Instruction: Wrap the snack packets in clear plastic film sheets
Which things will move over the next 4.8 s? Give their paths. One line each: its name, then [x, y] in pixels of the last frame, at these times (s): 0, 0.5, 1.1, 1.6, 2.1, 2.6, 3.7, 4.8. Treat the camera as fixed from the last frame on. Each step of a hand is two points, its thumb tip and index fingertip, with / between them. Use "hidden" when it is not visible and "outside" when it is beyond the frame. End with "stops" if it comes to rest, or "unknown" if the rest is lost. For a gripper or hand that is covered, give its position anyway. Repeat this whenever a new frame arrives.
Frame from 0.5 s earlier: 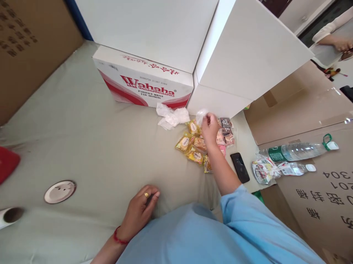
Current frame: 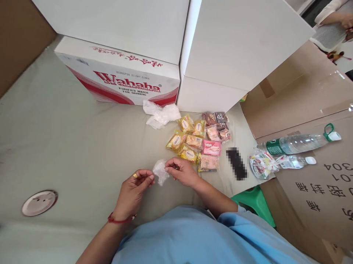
clear plastic film sheet: [161, 171] [142, 163] [152, 172] [149, 177] [164, 173] [170, 165] hidden [135, 168]
left hand: [155, 175]/[150, 174] [150, 170]/[146, 170] [138, 172]/[139, 173] [137, 170]/[139, 171] [151, 177]/[147, 166] [143, 178]/[142, 178] unknown
right hand: [163, 170]/[165, 168] [163, 167]/[169, 167] [159, 167]/[165, 169] [164, 173]/[160, 174] [168, 161]/[173, 161] [185, 154]/[189, 152] [178, 165]/[175, 164] [145, 175]/[144, 165]

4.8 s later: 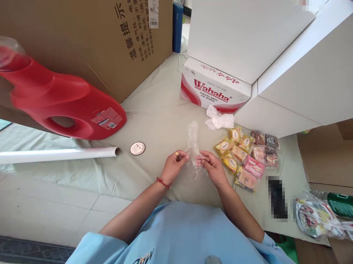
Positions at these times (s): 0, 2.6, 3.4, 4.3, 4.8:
clear plastic film sheet: [194, 152] [198, 167] [185, 152] [186, 156] [181, 159]
left hand: [191, 156]/[187, 157] [189, 153]/[185, 158] [163, 147]/[160, 139] [176, 167]/[173, 151] [178, 163]/[180, 159]

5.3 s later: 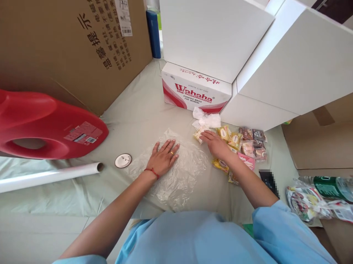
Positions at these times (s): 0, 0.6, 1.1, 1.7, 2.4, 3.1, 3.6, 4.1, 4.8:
clear plastic film sheet: [174, 170] [173, 169] [173, 166] [174, 164] [172, 164] [179, 163] [175, 162] [170, 165] [177, 158]
yellow snack packet: [199, 136] [198, 127] [235, 125] stops
crumpled white plastic film wad: [213, 120] [213, 120] [213, 120] [213, 120] [213, 120] [213, 120] [205, 117] [208, 118] [208, 118]
right hand: [208, 144]/[198, 138] [205, 128]/[198, 123] [241, 129]/[234, 118] [228, 127]/[225, 121] [194, 190]/[186, 179] [208, 134]/[208, 129] [201, 124]/[204, 115] [186, 158]/[186, 147] [195, 149]/[195, 141]

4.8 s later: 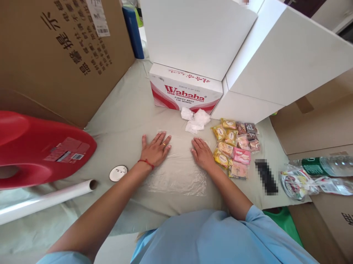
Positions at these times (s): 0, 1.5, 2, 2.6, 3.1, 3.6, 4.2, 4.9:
clear plastic film sheet: [178, 163] [182, 157] [182, 157] [182, 157] [182, 157] [171, 156] [187, 148] [204, 165]
yellow snack packet: [219, 132] [219, 132] [217, 131] [213, 135] [246, 126] stops
translucent pink bowl: hidden hidden hidden hidden [145, 60] [145, 60] [131, 96] [131, 133]
bunch of assorted colorful snack packets: hidden hidden hidden hidden [136, 47] [136, 47] [129, 90] [128, 130]
left hand: [169, 146]/[171, 137] [158, 140]/[160, 132] [167, 168]/[170, 157] [167, 171]/[171, 160] [168, 171]/[171, 160] [147, 152]/[152, 148] [142, 116]/[135, 104] [202, 176]/[196, 158]
right hand: [192, 150]/[191, 141] [209, 164]/[206, 156] [219, 131]/[220, 131] [219, 137]/[216, 131] [248, 125]/[248, 122] [188, 162]/[183, 155] [193, 179]/[186, 177] [193, 192]/[188, 191]

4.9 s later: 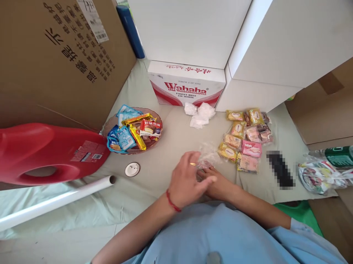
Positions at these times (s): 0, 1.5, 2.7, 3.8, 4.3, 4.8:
clear plastic film sheet: [207, 160] [186, 161] [184, 165] [192, 170] stops
translucent pink bowl: [135, 133] [135, 133] [129, 133] [176, 123] [285, 129] [292, 127]
bunch of assorted colorful snack packets: [133, 129] [133, 129] [132, 130] [169, 130] [175, 121] [175, 121]
left hand: [206, 171]/[200, 153] [167, 172]/[161, 180] [183, 173]/[181, 161] [183, 172]/[180, 159] [178, 175]/[177, 162] [176, 177]/[175, 161]
right hand: [200, 185]/[196, 183] [186, 148]/[183, 141] [162, 152]/[154, 149] [211, 148]/[210, 140] [289, 153]/[294, 151] [283, 138]/[286, 132]

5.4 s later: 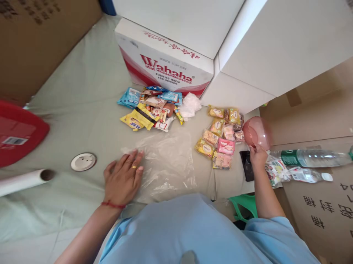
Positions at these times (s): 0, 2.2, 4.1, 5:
dark brown snack packet: [241, 119] [241, 119] [259, 136] [261, 138]
bright pink wafer packet: [226, 147] [226, 147] [226, 147] [270, 158]
left hand: [140, 166]/[143, 151] [146, 170]/[145, 154] [150, 159]/[161, 145] [247, 138]/[255, 136]

